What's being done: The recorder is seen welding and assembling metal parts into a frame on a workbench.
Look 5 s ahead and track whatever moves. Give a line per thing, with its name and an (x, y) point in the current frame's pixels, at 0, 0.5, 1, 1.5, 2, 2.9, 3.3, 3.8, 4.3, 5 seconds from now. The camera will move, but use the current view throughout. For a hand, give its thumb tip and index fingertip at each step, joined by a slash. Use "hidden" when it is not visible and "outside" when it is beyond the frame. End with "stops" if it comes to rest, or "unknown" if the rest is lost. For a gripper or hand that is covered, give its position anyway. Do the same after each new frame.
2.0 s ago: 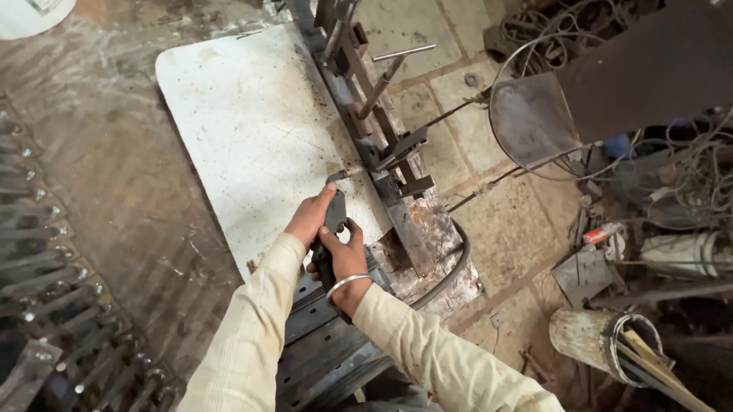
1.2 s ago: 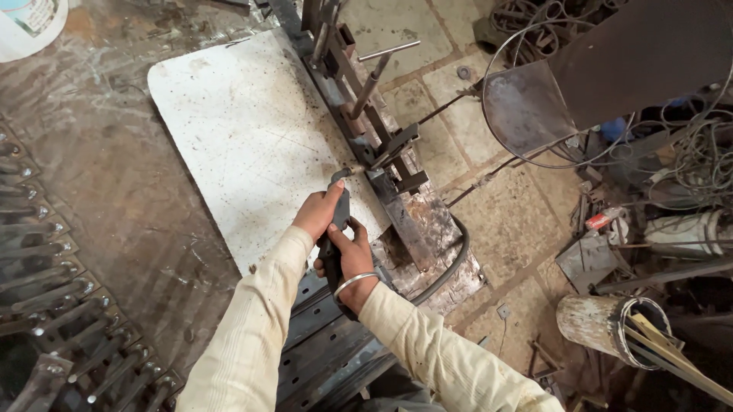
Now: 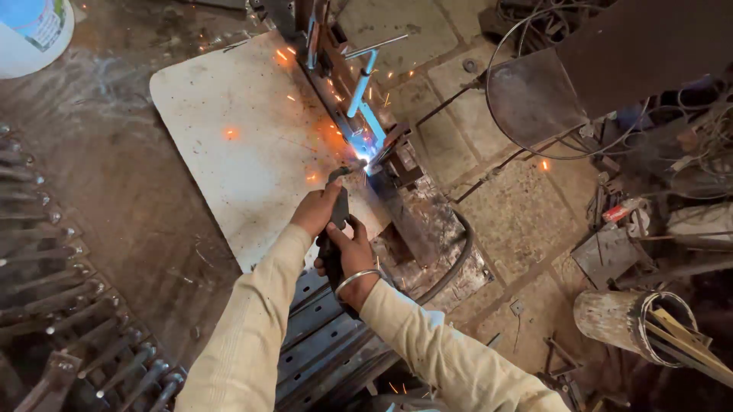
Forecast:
black welding torch with cable: (337, 220) (336, 213) (341, 215) (344, 220) (344, 222) (333, 206) (342, 207) (343, 203) (346, 203) (349, 200)
left hand: (337, 181)/(335, 210) (335, 178)/(333, 206) (339, 179)/(343, 208) (338, 185)/(343, 213) (331, 192)/(334, 212) (315, 184)/(323, 196) (321, 181)/(326, 189) (322, 178)/(328, 193) (324, 178)/(329, 193) (328, 171)/(341, 187)
right hand: (332, 224)/(341, 215) (331, 220)/(339, 211) (335, 223)/(344, 214) (340, 226)/(343, 219) (345, 230)/(345, 222) (341, 223)/(335, 208) (351, 218)/(344, 203) (353, 216)/(344, 200) (355, 216)/(346, 198) (360, 211)/(347, 194)

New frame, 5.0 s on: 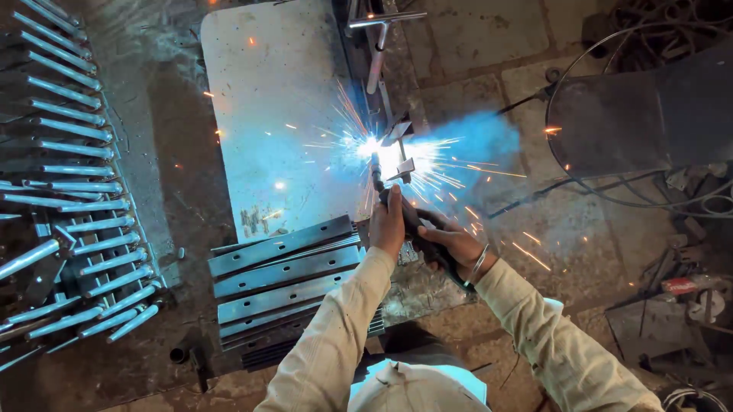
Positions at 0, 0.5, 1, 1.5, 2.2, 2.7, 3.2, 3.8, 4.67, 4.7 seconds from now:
black welding torch with cable: (409, 217) (409, 217) (409, 217) (416, 211) (415, 213) (476, 205) (467, 183) (462, 174) (464, 169) (465, 168)
left hand: (395, 186)/(401, 205) (395, 187)/(393, 201) (394, 188)/(396, 206) (400, 184)/(401, 201) (420, 212)/(398, 208) (405, 233)/(395, 218) (372, 249)/(367, 241) (382, 245)/(376, 235) stops
right hand: (420, 229)/(408, 212) (421, 227)/(409, 210) (420, 227)/(413, 211) (428, 221)/(415, 207) (436, 243)/(427, 206) (481, 207)/(477, 214) (468, 185)/(472, 197) (463, 180)/(466, 191) (464, 171)/(468, 185) (465, 171)/(470, 189)

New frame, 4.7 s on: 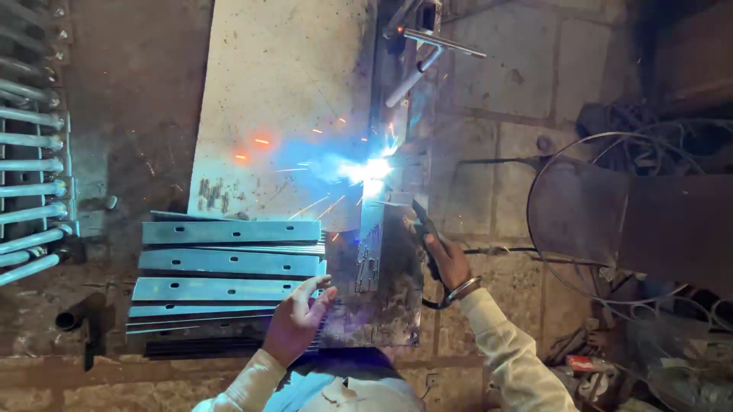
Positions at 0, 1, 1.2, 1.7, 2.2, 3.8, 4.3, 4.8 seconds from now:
black welding torch with cable: (427, 232) (410, 240) (412, 235) (389, 238) (353, 225) (401, 32) hidden hidden
left hand: (332, 292)/(327, 277) (322, 290)/(316, 280) (322, 286)/(318, 276) (317, 294)/(314, 282) (306, 310)/(300, 294) (192, 362)/(184, 358) outside/(75, 398) outside
right hand: (428, 236)/(425, 254) (412, 243)/(409, 241) (413, 239)/(411, 247) (389, 247)/(391, 240) (352, 236)/(361, 222) outside unknown

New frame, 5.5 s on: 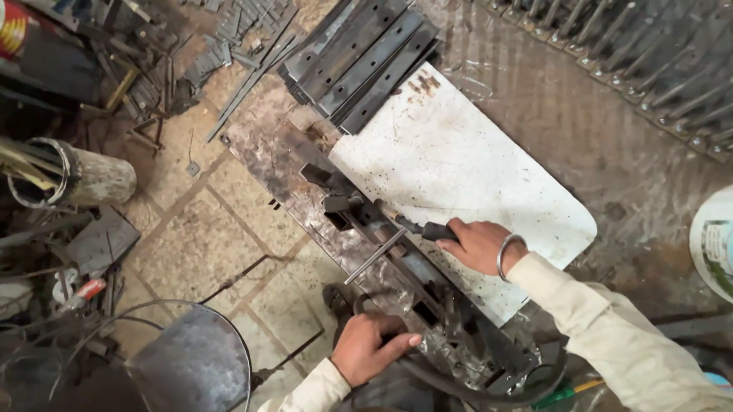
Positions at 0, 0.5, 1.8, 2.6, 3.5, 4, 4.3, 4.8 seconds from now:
black welding torch with cable: (439, 232) (426, 227) (430, 222) (429, 221) stops
left hand: (417, 337)/(396, 341) (430, 329)/(407, 332) (421, 325)/(396, 332) (422, 325)/(394, 330) (418, 326)/(395, 333) stops
right hand: (440, 244)/(459, 234) (426, 240)/(447, 228) (427, 232)/(446, 226) (426, 230)/(445, 219) stops

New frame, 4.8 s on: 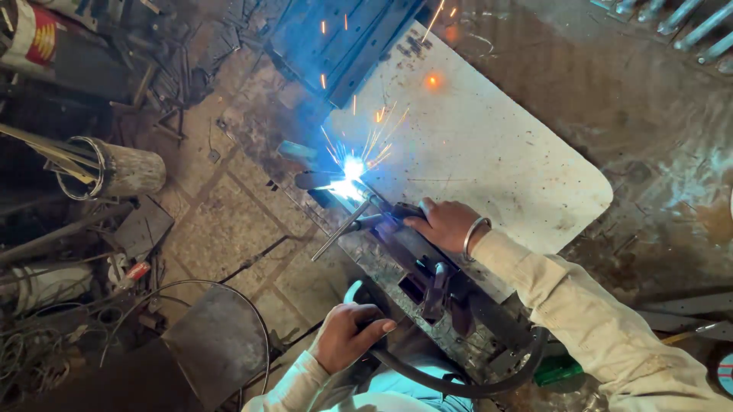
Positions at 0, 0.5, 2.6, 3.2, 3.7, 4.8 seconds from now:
black welding torch with cable: (410, 212) (411, 210) hidden (656, 338) outside outside
T-handle clamp screw: (341, 229) (341, 229) (341, 229) (341, 229) (341, 229) (377, 271)
left hand: (392, 324)/(377, 330) (392, 326)/(378, 330) (332, 228)/(346, 221) (272, 235)/(286, 233) (308, 229)/(313, 193) (354, 198)/(366, 173)

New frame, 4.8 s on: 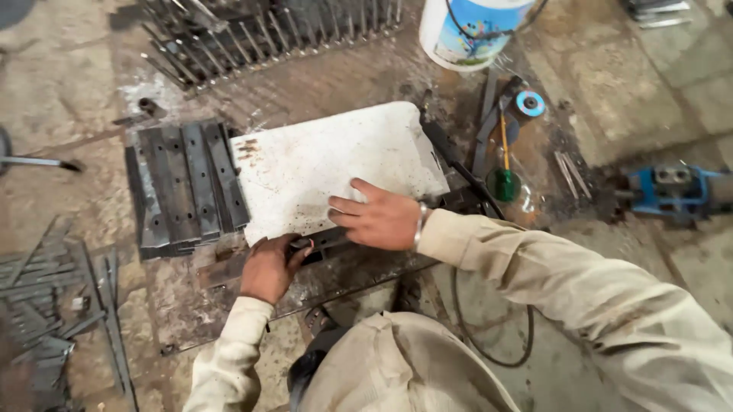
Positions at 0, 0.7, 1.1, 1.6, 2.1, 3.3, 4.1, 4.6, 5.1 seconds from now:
flat steel bar with two welded rods: (338, 235) (338, 235) (338, 235) (338, 235) (338, 235) (338, 235) (338, 235) (305, 215) (262, 122)
T-handle clamp screw: (361, 217) (343, 233) (357, 231) (353, 219) stops
left hand: (309, 250)/(296, 238) (335, 249)/(347, 211) (373, 240)/(352, 231) (298, 236)/(260, 211) (294, 249)/(271, 236) (263, 288)/(270, 292) (277, 227)/(277, 219) (316, 251)/(313, 253) (291, 187)/(290, 189)
right hand: (366, 235)/(364, 230) (379, 285)/(378, 258) (371, 259)/(375, 247) (397, 269)/(402, 251) (412, 214)/(422, 195) (448, 228)/(447, 234) (352, 216)/(348, 207) (351, 244)/(350, 241) (343, 169)/(344, 161)

